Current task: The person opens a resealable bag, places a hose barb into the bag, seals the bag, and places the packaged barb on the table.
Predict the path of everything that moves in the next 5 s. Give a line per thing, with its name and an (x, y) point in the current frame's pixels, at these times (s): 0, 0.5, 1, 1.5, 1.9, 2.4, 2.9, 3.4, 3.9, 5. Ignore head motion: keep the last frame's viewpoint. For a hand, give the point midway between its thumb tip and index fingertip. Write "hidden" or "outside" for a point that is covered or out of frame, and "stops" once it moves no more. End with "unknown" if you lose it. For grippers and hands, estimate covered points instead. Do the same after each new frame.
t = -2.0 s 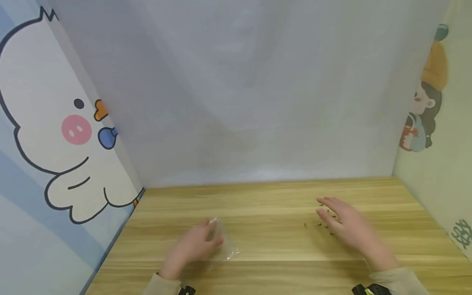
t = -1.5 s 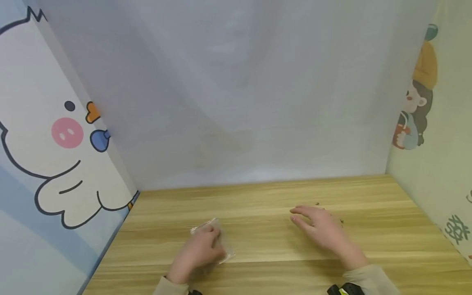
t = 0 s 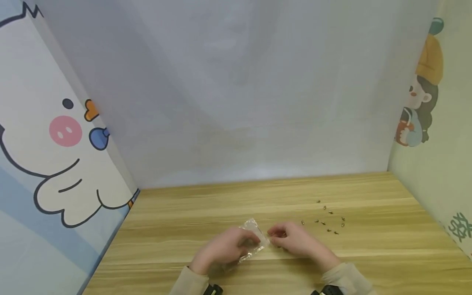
clear resealable plastic bag: (247, 240) (248, 243) (253, 243) (254, 246) (256, 245) (252, 246) stops
left hand: (250, 241) (243, 237) (243, 241) (244, 240) (254, 232) (254, 233) (256, 235) stops
right hand: (264, 232) (265, 237) (263, 240) (263, 241) (263, 240) (264, 237) (261, 239) stops

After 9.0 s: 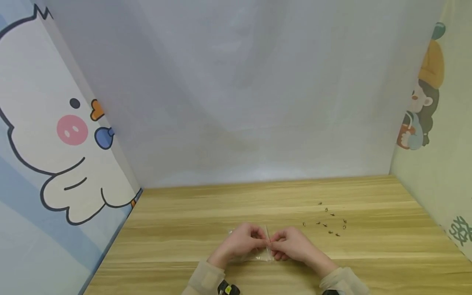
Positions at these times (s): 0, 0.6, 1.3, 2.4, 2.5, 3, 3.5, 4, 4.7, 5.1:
left hand: (263, 238) (263, 239) (262, 238) (253, 243) (254, 245) (256, 248) (256, 247) (260, 239) stops

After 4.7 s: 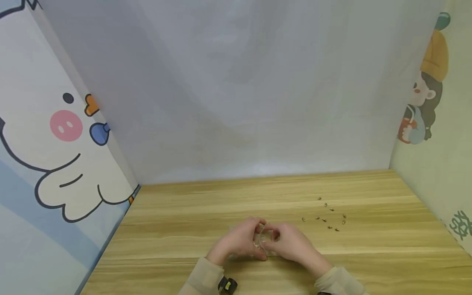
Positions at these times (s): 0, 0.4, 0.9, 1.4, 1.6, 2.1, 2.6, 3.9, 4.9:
right hand: (256, 234) (255, 234) (256, 240) (254, 240) (255, 239) (255, 237) (261, 234) (329, 222) (329, 226)

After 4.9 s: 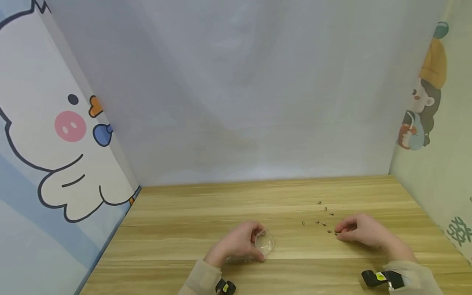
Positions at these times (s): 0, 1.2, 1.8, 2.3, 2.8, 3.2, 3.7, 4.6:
small dark metal hose barb: (336, 234) (336, 234) (333, 233) (307, 236) (286, 238) (274, 240) (266, 241) (266, 239)
right hand: (328, 230) (328, 230) (325, 231) (301, 231) (282, 233) (271, 236) (264, 238) (263, 235)

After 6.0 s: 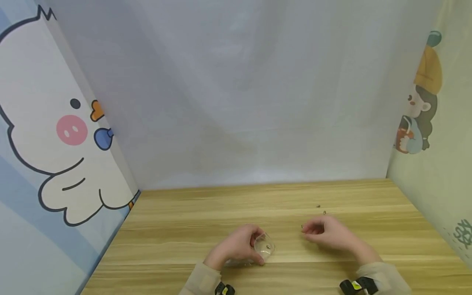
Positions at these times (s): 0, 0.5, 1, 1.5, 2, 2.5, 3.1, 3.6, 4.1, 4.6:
small dark metal hose barb: (343, 230) (343, 230) (343, 230) (343, 230) (343, 230) (343, 230) (342, 231) (342, 232) (341, 231) (329, 234)
right hand: (296, 230) (324, 225) (334, 226) (333, 226) (334, 227) (333, 227) (333, 227) (333, 227) (332, 227) (321, 228)

